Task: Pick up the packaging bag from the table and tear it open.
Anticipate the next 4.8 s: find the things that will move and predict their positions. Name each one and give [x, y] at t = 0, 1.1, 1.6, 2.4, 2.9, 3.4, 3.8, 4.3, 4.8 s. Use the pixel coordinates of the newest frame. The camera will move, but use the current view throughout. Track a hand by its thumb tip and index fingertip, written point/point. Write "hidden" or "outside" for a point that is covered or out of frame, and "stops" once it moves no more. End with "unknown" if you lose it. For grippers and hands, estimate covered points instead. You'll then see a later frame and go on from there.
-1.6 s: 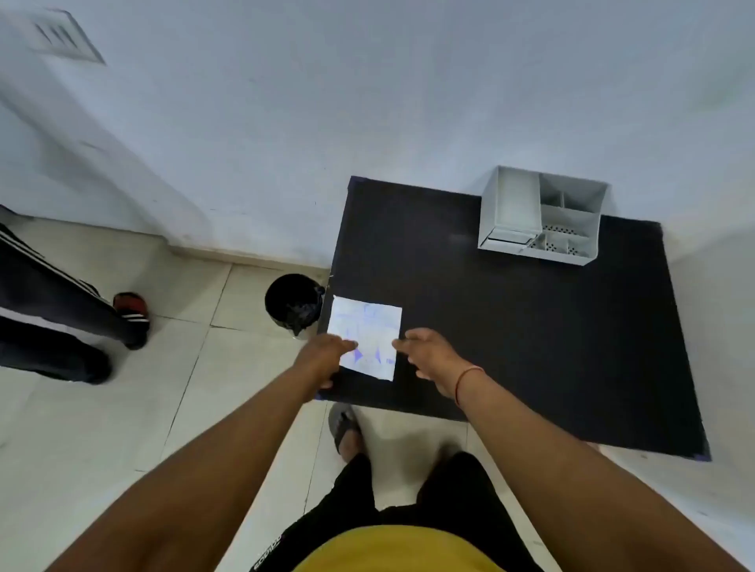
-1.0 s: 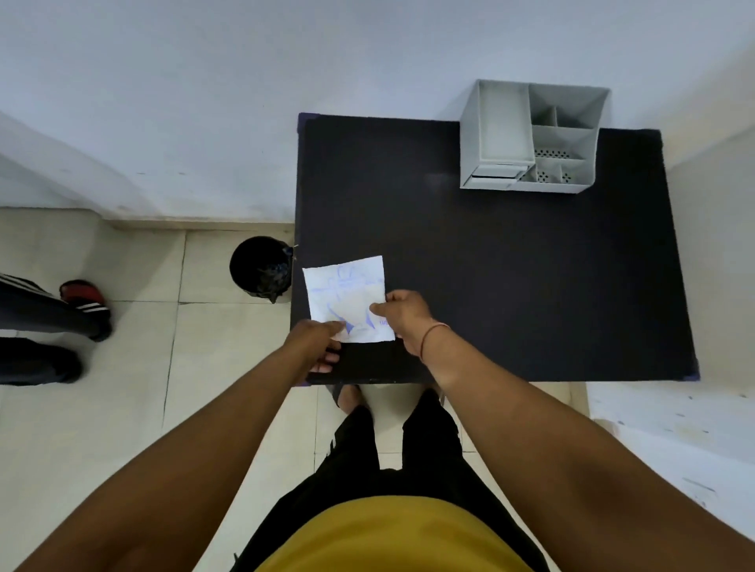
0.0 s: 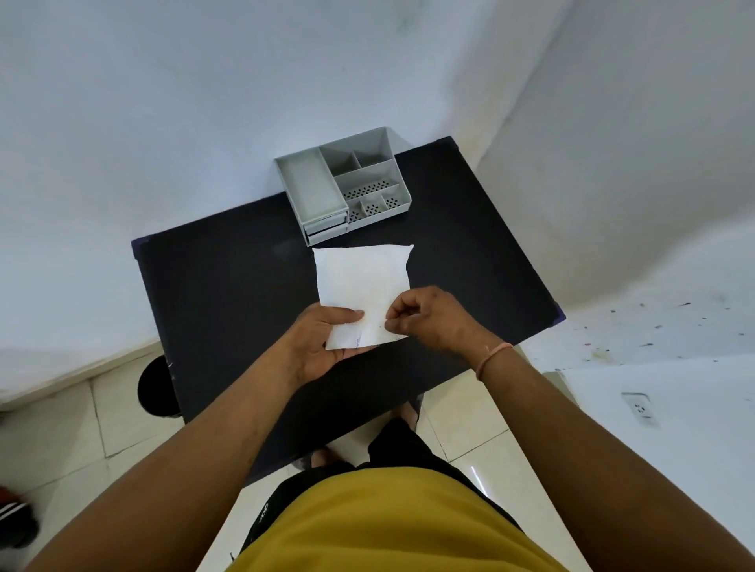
white packaging bag with blue print: [362, 294] [447, 264] [422, 264] [408, 268] [409, 270] [404, 270] [405, 279] [444, 295] [438, 283]
left hand: [363, 321]/[357, 294] [446, 294]/[438, 273] [426, 295]/[415, 279] [418, 289]/[404, 277] [419, 296]/[402, 284] [413, 296]/[406, 293] [407, 296]/[401, 293] [389, 267]/[400, 304] [425, 256]/[423, 232]
right hand: [387, 323]/[386, 320] [471, 300]/[464, 300] [443, 304]/[438, 304] [430, 288]/[427, 294] [422, 300]/[418, 303] [431, 304]/[424, 304] [423, 321]/[425, 314] [441, 277]/[442, 259] [438, 277]/[442, 241]

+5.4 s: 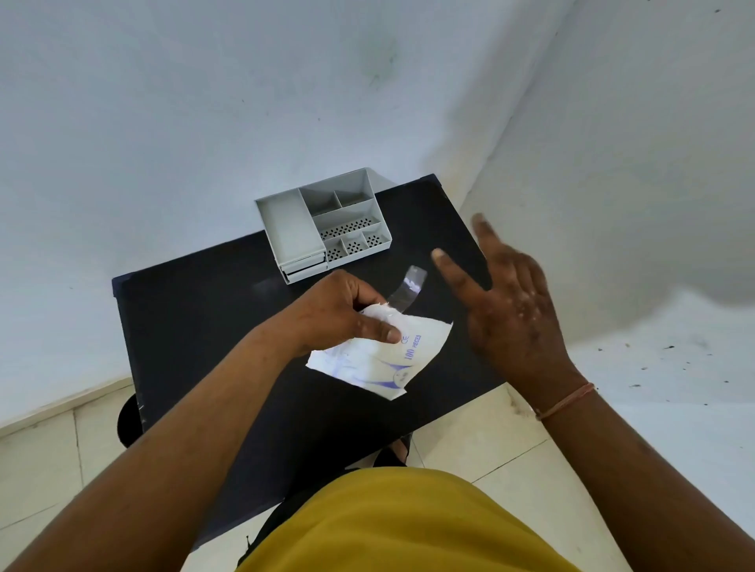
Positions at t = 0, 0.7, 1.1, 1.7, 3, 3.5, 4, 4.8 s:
white packaging bag with blue print: [381, 351] [384, 350] [404, 327] [390, 347] [366, 341] [359, 353] [332, 387] [329, 345]
left hand: [396, 332]/[392, 324] [382, 325]/[389, 311] [315, 364]/[330, 350] [381, 310]/[352, 303] [345, 341]/[353, 308] [343, 347]/[352, 317] [334, 376]/[340, 349] [278, 356]/[315, 334]
right hand: [478, 302]/[447, 248] [396, 332]/[394, 298] [401, 324]/[408, 303] [384, 341]/[390, 326] [377, 330]/[376, 318] [376, 311]/[368, 311] [346, 382]/[335, 378] [362, 341]/[359, 316]

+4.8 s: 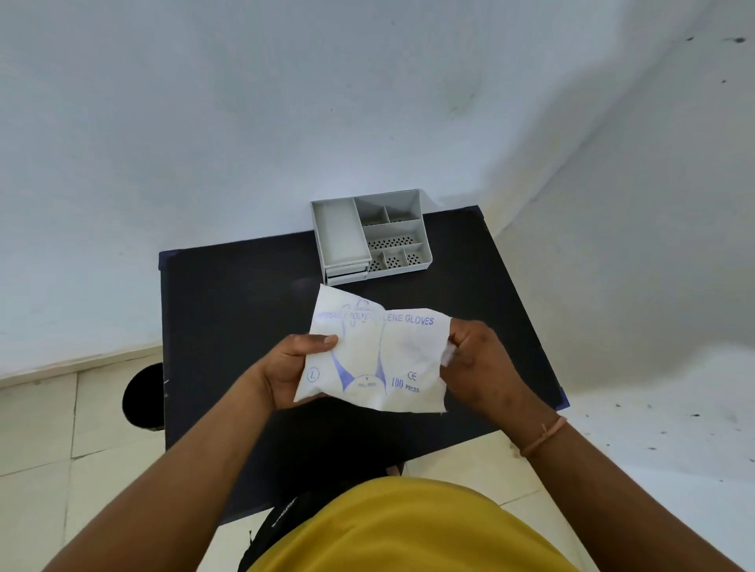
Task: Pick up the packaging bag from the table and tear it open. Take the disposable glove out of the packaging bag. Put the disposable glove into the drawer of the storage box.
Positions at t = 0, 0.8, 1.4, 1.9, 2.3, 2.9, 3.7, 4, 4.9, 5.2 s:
white packaging bag with blue print: [376, 353] [377, 371] [364, 376] [306, 383] [289, 405] [301, 396] stops
bunch of white disposable gloves: hidden hidden hidden [442, 373] [450, 345] [389, 316] [466, 299] [442, 317] [429, 324] [423, 323]
left hand: [342, 354]/[367, 339] [335, 337]/[360, 342] [314, 357]/[336, 356] [276, 398]/[283, 380] [255, 392]/[242, 383] [378, 299]/[406, 296] [492, 301]/[448, 268] [397, 298]/[379, 291] [415, 319]/[402, 312] [401, 318]/[394, 291]
right hand: [418, 353]/[415, 329] [423, 358]/[410, 354] [420, 365]/[400, 350] [460, 369]/[462, 354] [465, 336]/[468, 326] [431, 385]/[450, 308] [470, 309]/[448, 298] [472, 321]/[441, 317] [445, 322]/[426, 314] [466, 287]/[428, 301]

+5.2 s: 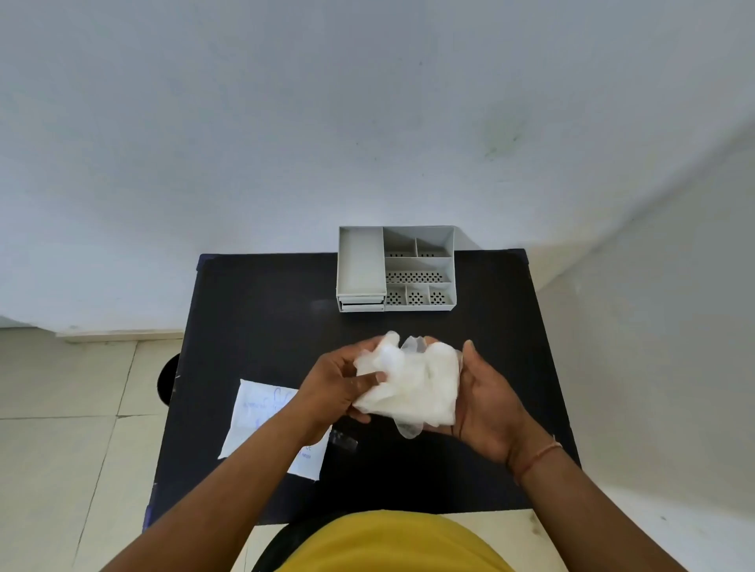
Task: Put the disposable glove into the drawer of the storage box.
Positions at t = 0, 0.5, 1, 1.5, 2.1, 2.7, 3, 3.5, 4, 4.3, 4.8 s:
bunch of white disposable gloves: [409, 382] [387, 369] [347, 368] [363, 393] [357, 396] [422, 366] [429, 360] [427, 365] [413, 363] [413, 361] [399, 351]
left hand: [384, 373]/[385, 341] [357, 358]/[370, 353] [320, 318]/[360, 332] [360, 380]/[365, 373] [366, 382]/[379, 365] [362, 311]/[364, 313] [358, 308]/[359, 304] [353, 329]/[351, 330] [355, 302]/[356, 300] [355, 296]/[357, 303] [351, 341]/[354, 346]
right hand: [467, 351]/[422, 357] [399, 372]/[402, 347] [379, 392]/[371, 369] [398, 370]/[381, 362] [366, 390]/[364, 373] [426, 370]/[423, 356] [439, 364]/[433, 348] [434, 369]/[428, 354] [421, 365]/[414, 352] [421, 363]/[415, 350] [406, 354]/[402, 345]

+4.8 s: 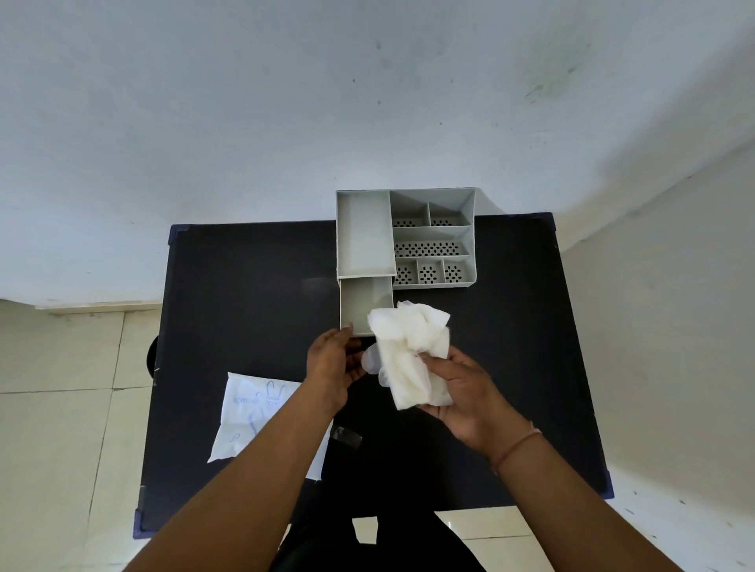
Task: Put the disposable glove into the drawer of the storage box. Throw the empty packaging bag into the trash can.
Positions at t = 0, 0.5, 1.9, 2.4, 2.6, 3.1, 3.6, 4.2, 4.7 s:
bunch of white disposable gloves: [410, 351] [367, 317] [365, 297] [366, 307] [367, 306] [369, 304] [368, 290] hidden hidden
upper grey plastic drawer: [365, 305] [347, 291] [347, 291] [347, 291] [347, 291] [362, 301] [363, 291] [364, 280] [366, 282]
left hand: [351, 331]/[355, 335] [323, 322]/[333, 322] [349, 327]/[356, 308] [351, 325]/[357, 294] [360, 317]/[362, 288] [365, 338]/[355, 320] [352, 306]/[344, 292] [341, 288]/[334, 278] [280, 361]/[273, 357]
right hand: [419, 355]/[413, 342] [374, 316]/[371, 308] [370, 324]/[368, 300] [372, 313]/[374, 284] [369, 314]/[372, 286] [382, 334]/[386, 315] [389, 306]/[392, 296] [384, 283]/[388, 277] [313, 372]/[322, 355]

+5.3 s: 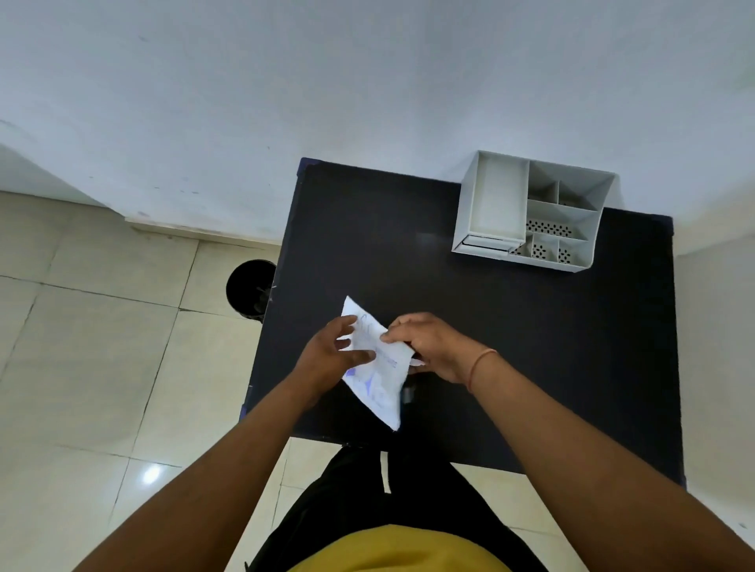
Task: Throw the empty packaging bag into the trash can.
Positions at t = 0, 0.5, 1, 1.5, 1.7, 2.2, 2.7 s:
white packaging bag with blue print: [377, 363] [372, 381] [195, 392] outside outside [167, 224] [254, 282]
left hand: [372, 353]/[357, 320] [366, 367]/[366, 345] [163, 372]/[187, 363] outside outside [103, 236]/[109, 237] [218, 267]/[221, 269]
right hand: [385, 338]/[386, 342] [373, 346]/[364, 347] [256, 385]/[236, 375] outside outside [171, 249]/[182, 245] [246, 284]/[258, 294]

